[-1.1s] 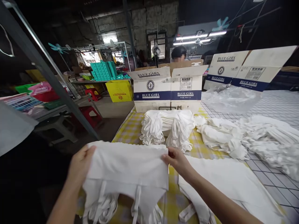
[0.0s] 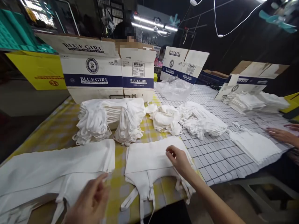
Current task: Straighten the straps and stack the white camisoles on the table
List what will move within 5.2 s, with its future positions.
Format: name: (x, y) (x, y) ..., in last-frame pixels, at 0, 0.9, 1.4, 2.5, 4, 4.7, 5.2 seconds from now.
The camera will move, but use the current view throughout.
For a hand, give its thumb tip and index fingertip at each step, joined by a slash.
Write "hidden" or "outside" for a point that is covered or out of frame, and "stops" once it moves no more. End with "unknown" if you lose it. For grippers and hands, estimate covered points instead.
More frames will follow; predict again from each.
white camisole: (156, 161) (162, 158) (160, 159) (161, 159) (161, 157) (169, 156) (166, 156)
left hand: (106, 187)/(103, 177) (138, 183)/(133, 174) (128, 191)/(124, 202) (98, 195)/(89, 218) (142, 153)/(142, 154) (142, 158)/(139, 146) (142, 152)/(139, 142)
right hand: (169, 152)/(167, 153) (180, 168)/(179, 169) (179, 167)/(179, 169) (180, 167)/(180, 168) (176, 149)/(175, 151) (192, 152)/(190, 150) (188, 147)/(186, 146)

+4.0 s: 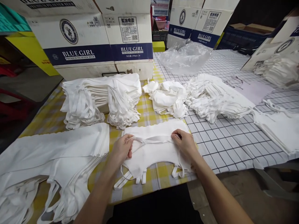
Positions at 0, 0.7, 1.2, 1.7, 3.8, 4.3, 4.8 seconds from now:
white camisole: (154, 144) (157, 146) (157, 145) (155, 141) (160, 130) (155, 131) (151, 140)
left hand: (134, 139)/(135, 139) (124, 149)/(123, 135) (126, 141)/(125, 128) (149, 140)/(148, 140) unknown
right hand: (174, 135)/(173, 137) (192, 142)/(190, 139) (188, 135)/(187, 133) (161, 148)/(159, 146) (199, 144)/(193, 142) (190, 134)/(186, 135) (178, 161)/(174, 152)

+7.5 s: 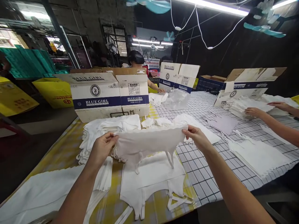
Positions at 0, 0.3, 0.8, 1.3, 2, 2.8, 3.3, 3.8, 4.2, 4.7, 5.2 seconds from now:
white camisole: (149, 143) (152, 160) (154, 189) (156, 191) (154, 193) (155, 189) outside (48, 208) (52, 188) (2, 185) outside
left hand: (120, 137)/(117, 138) (117, 171)/(120, 169) (122, 220)/outside outside (120, 189)/(125, 179) outside/(132, 219) unknown
right hand: (184, 130)/(184, 134) (190, 160)/(186, 161) (190, 194)/(189, 196) (192, 199)/(192, 204) (191, 200)/(191, 204) (187, 176)/(183, 178) (148, 204)/(146, 210) (87, 169)/(93, 172) (79, 162)/(87, 164) (39, 150)/(54, 152) (4, 203)/(29, 201)

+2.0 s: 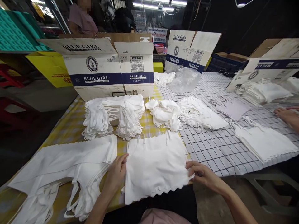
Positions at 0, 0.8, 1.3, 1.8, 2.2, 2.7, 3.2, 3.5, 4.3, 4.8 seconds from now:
white camisole: (156, 167) (156, 164) (74, 214) (13, 188) outside hidden hidden (57, 177) (79, 155) (79, 155)
left hand: (125, 163)/(129, 155) (127, 191)/(136, 186) unknown
right hand: (192, 176)/(191, 179) (191, 157)/(187, 158) (154, 185)/(152, 191) (89, 146)/(96, 148) (78, 138)/(87, 141) (8, 123)/(37, 127) outside/(11, 180) (100, 148)/(103, 151) (127, 150)/(125, 141) (173, 162)/(175, 161)

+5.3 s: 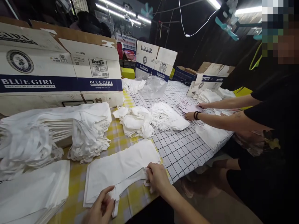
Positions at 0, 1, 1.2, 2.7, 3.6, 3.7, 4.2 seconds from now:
left hand: (113, 195)/(112, 187) (124, 192)/(125, 185) (118, 192)/(124, 184) (96, 191)/(101, 184) outside/(104, 213) (101, 223)/(107, 213) (95, 213)/(96, 204)
right hand: (149, 170)/(148, 173) (147, 157)/(145, 159) (147, 157)/(145, 159) (148, 157)/(147, 157) (159, 165)/(156, 165) stops

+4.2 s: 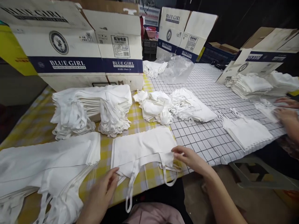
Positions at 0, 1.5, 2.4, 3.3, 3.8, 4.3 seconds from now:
white camisole: (143, 151) (141, 140) (145, 163) (145, 160) outside outside
left hand: (119, 176)/(119, 169) (106, 135)/(108, 135) (111, 196)/(113, 197) (110, 191)/(113, 190) unknown
right hand: (176, 153)/(173, 152) (174, 123)/(175, 127) (182, 167)/(180, 168) (183, 165)/(182, 166) outside (66, 159)/(73, 159)

